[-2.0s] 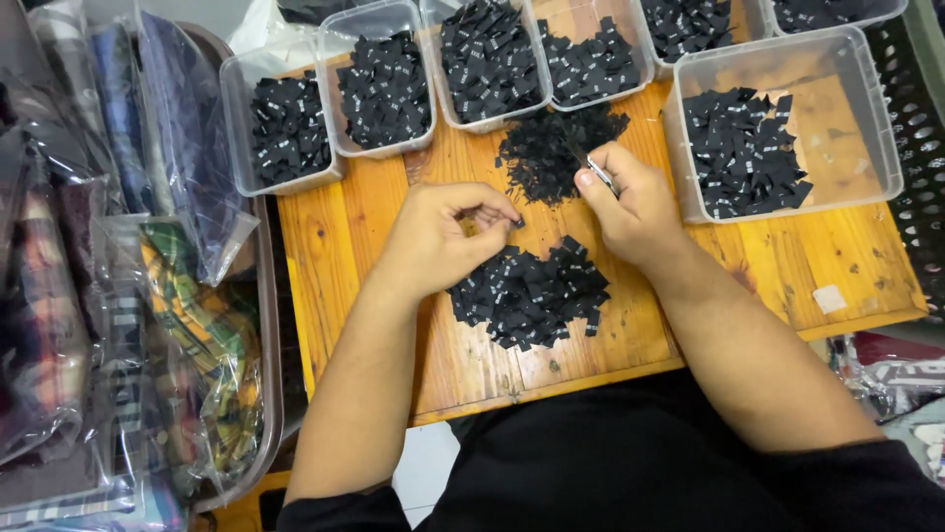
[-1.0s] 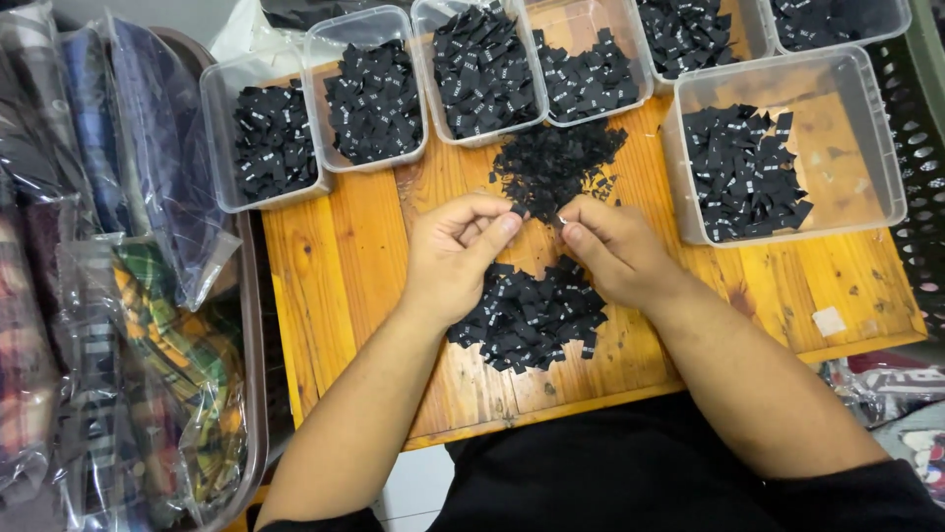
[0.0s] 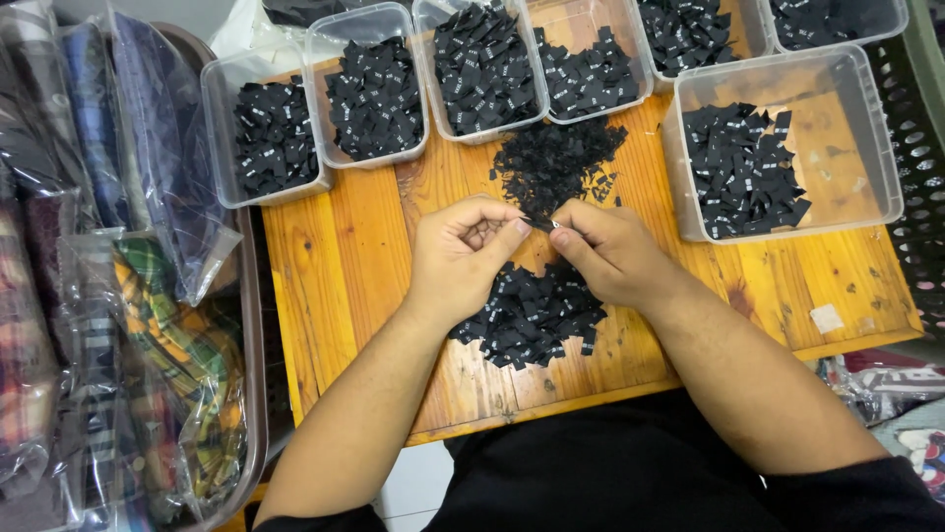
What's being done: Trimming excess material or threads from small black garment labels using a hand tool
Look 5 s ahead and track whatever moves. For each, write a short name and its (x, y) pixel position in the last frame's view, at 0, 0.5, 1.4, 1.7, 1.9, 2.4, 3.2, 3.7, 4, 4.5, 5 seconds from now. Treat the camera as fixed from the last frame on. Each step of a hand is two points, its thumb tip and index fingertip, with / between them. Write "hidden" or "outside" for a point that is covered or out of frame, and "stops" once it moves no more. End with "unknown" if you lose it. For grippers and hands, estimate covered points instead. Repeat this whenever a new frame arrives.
metal thread snips: (551, 225) (557, 223) (560, 222) (558, 218) (559, 217) (577, 189) (574, 209) (570, 214) (569, 217) (580, 199) (553, 207)
small black garment label: (529, 220) (528, 219) (526, 214) (526, 215) (526, 215) (516, 199) (516, 194) (534, 218) (541, 225) (537, 222) (521, 205)
left hand: (523, 223)/(525, 218) (522, 223)/(523, 218) (514, 214)/(517, 211) (516, 219)/(520, 215) (516, 221)/(521, 216) (515, 211)/(517, 185) (512, 206)/(516, 191) (545, 229)/(541, 198) (541, 235)/(543, 219) (533, 228)/(525, 219) (514, 208)/(505, 187)
right hand: (557, 225)/(550, 248) (551, 228)/(549, 247) (545, 218)/(548, 242) (546, 222)/(552, 243) (548, 220)/(559, 248) (576, 193)/(574, 229) (547, 220)/(545, 210) (547, 230)/(546, 225) (545, 237)/(545, 230) (558, 201)/(552, 208) (559, 210)/(542, 232)

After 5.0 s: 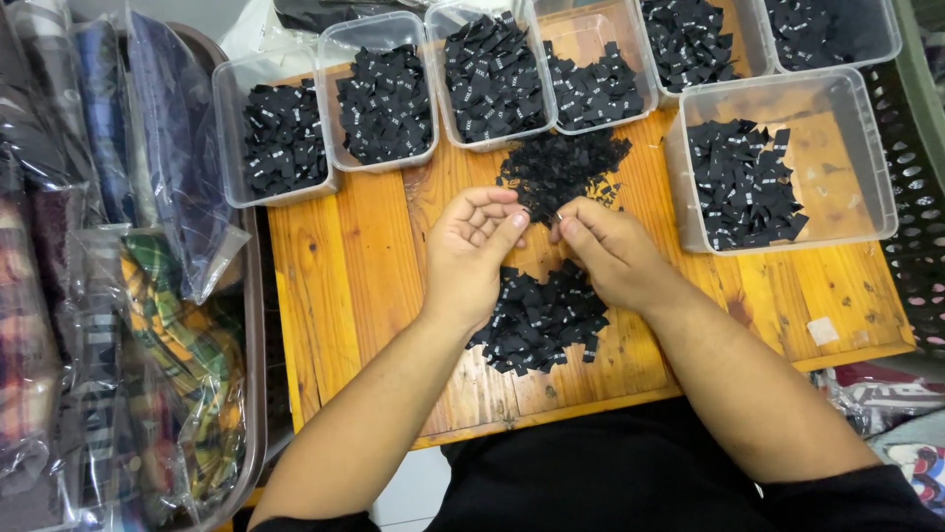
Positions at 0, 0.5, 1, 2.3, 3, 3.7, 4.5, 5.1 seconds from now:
metal thread snips: (560, 216) (550, 225) (549, 224) (624, 204) (797, 176) (581, 230) stops
small black garment label: (529, 213) (528, 215) (530, 216) hidden (768, 159) hidden hidden hidden
small black garment label: hidden hidden hidden hidden (495, 260) (543, 235) (536, 219) (543, 226)
left hand: (522, 215)/(513, 195) (521, 219)/(498, 191) (521, 219)/(494, 198) (530, 225)/(508, 190) (479, 256)/(504, 249) (539, 231)/(545, 233) (532, 227)/(529, 214) (536, 231)/(534, 214)
right hand: (566, 218)/(548, 239) (559, 225)/(550, 249) (556, 227)/(548, 250) (592, 215)/(592, 216) (746, 171)/(769, 177) (559, 243)/(550, 238) (549, 243)/(549, 230) (552, 238)/(554, 227)

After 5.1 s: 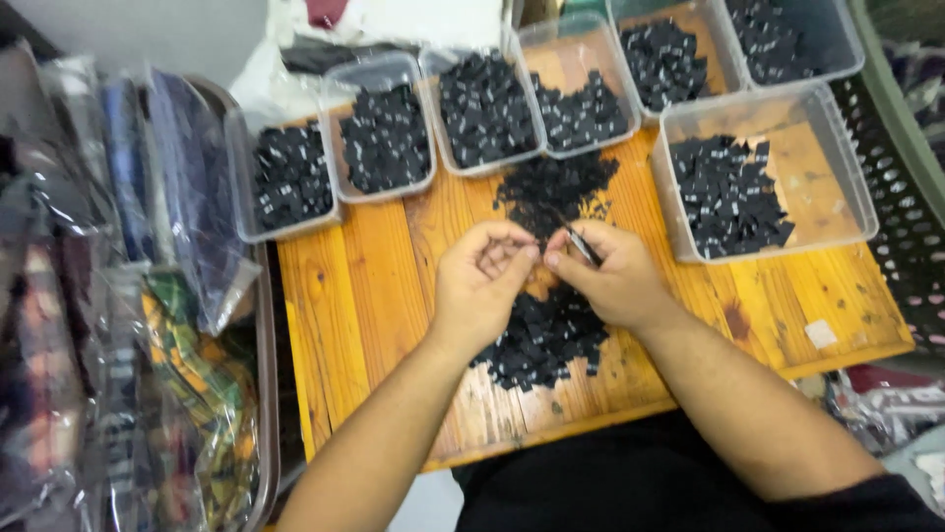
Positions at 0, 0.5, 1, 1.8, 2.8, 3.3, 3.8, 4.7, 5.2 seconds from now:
metal thread snips: (577, 242) (570, 226) (558, 239) (548, 249) (543, 246) (568, 226) (572, 228) (558, 242) (548, 249)
right hand: (545, 254)/(546, 244) (579, 229)/(552, 236) (568, 242)/(550, 258) (552, 248)/(548, 275) (547, 248)/(547, 272) (575, 229)/(565, 257) (578, 227)/(563, 252) (559, 242)/(548, 261) (550, 249)/(546, 273)

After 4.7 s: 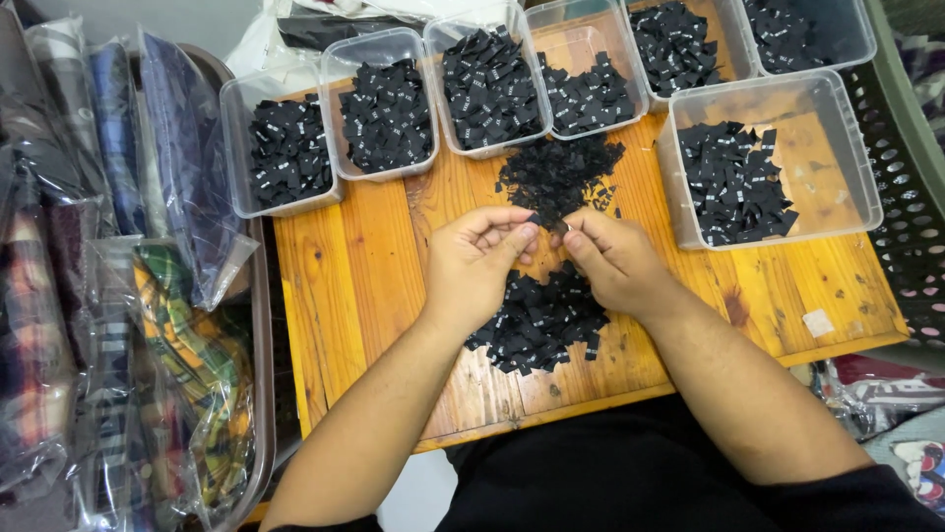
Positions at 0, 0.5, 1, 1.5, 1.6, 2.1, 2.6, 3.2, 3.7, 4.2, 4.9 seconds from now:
metal thread snips: (564, 226) (555, 233) (554, 230) (554, 230) (554, 230) (557, 232) (558, 227) (589, 226) (612, 218) (769, 185) (612, 214)
left hand: (529, 228)/(529, 213) (530, 226)/(531, 217) (531, 225)/(532, 216) (535, 228)/(538, 221) (535, 228)/(537, 221) (538, 228)/(537, 221) (539, 225)/(538, 219) (541, 233)/(545, 216) (513, 229)/(517, 212) (483, 267)/(498, 253) (501, 256)/(502, 247)
right hand: (566, 226)/(554, 246) (557, 233)/(551, 257) (558, 230)/(552, 255) (556, 228)/(553, 254) (557, 228)/(554, 254) (551, 231)/(549, 256) (566, 223)/(562, 249) (562, 230)/(560, 228) (587, 218)/(583, 223) (740, 184)/(771, 159) (611, 221)/(601, 190)

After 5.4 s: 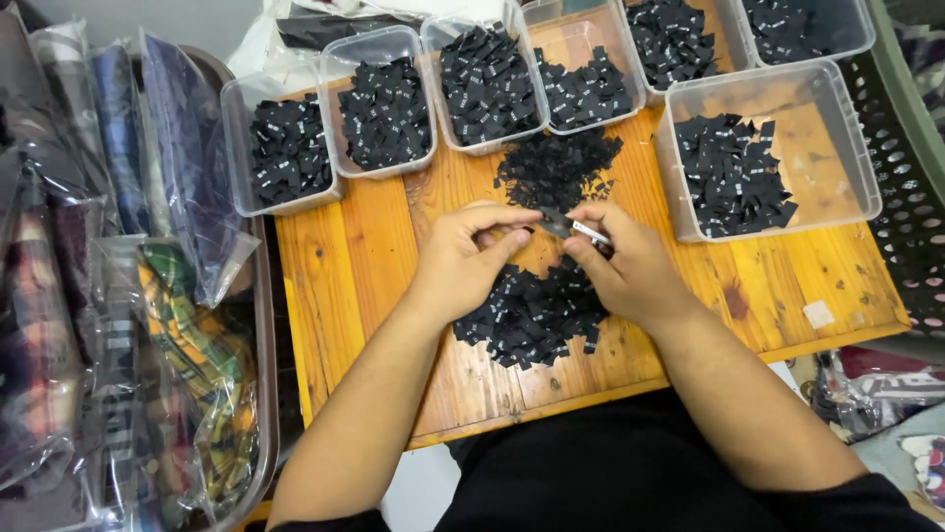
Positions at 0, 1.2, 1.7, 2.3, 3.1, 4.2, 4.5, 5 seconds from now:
metal thread snips: (579, 228) (570, 242) (571, 243) (569, 242) (575, 240) (581, 202) (574, 207) (567, 219)
right hand: (565, 242)/(570, 218) (553, 246)/(549, 224) (557, 245)/(555, 228) (553, 244)/(553, 232) (557, 234)/(551, 227) (588, 203)/(576, 192) (582, 212)/(569, 200) (576, 223)/(563, 209)

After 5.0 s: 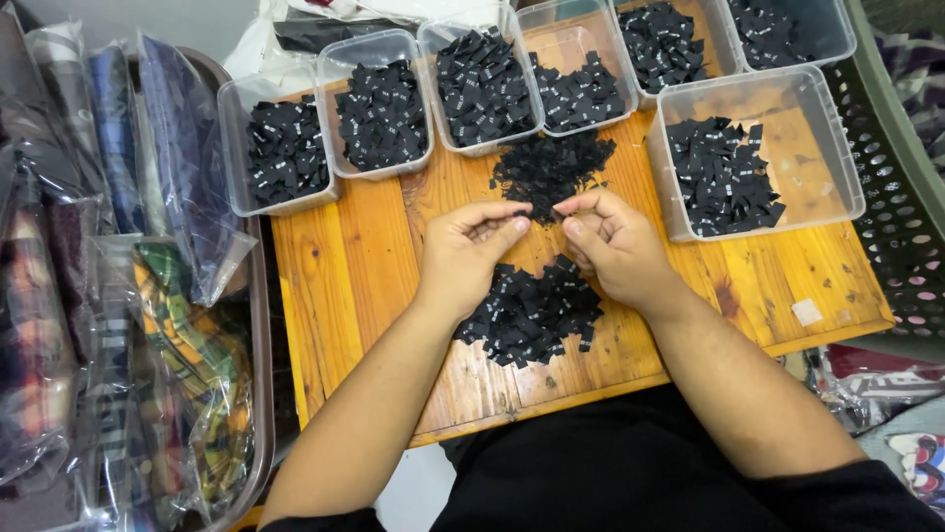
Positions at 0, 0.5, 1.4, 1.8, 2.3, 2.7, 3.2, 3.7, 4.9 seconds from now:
metal thread snips: (561, 217) (559, 218) (551, 226) (550, 226) (555, 215) (550, 225) (550, 223) (580, 225) (571, 239)
small black garment label: (530, 214) (524, 208) (532, 219) (531, 219) (529, 215) (531, 218) (534, 217) (543, 224) (546, 233)
left hand: (529, 219)/(524, 200) (520, 219)/(523, 201) (525, 221)/(527, 213) (524, 222)/(526, 216) (523, 216)/(525, 209) (525, 218)/(527, 212) (526, 218)/(529, 211) (538, 233)/(543, 210) (540, 232)/(544, 228)
right hand: (570, 221)/(558, 207) (568, 226)/(557, 209) (559, 236)/(553, 219) (558, 236)/(552, 222) (567, 221)/(556, 210) (560, 231)/(553, 218) (560, 227)/(553, 217) (556, 229)/(552, 214) (553, 248)/(547, 244)

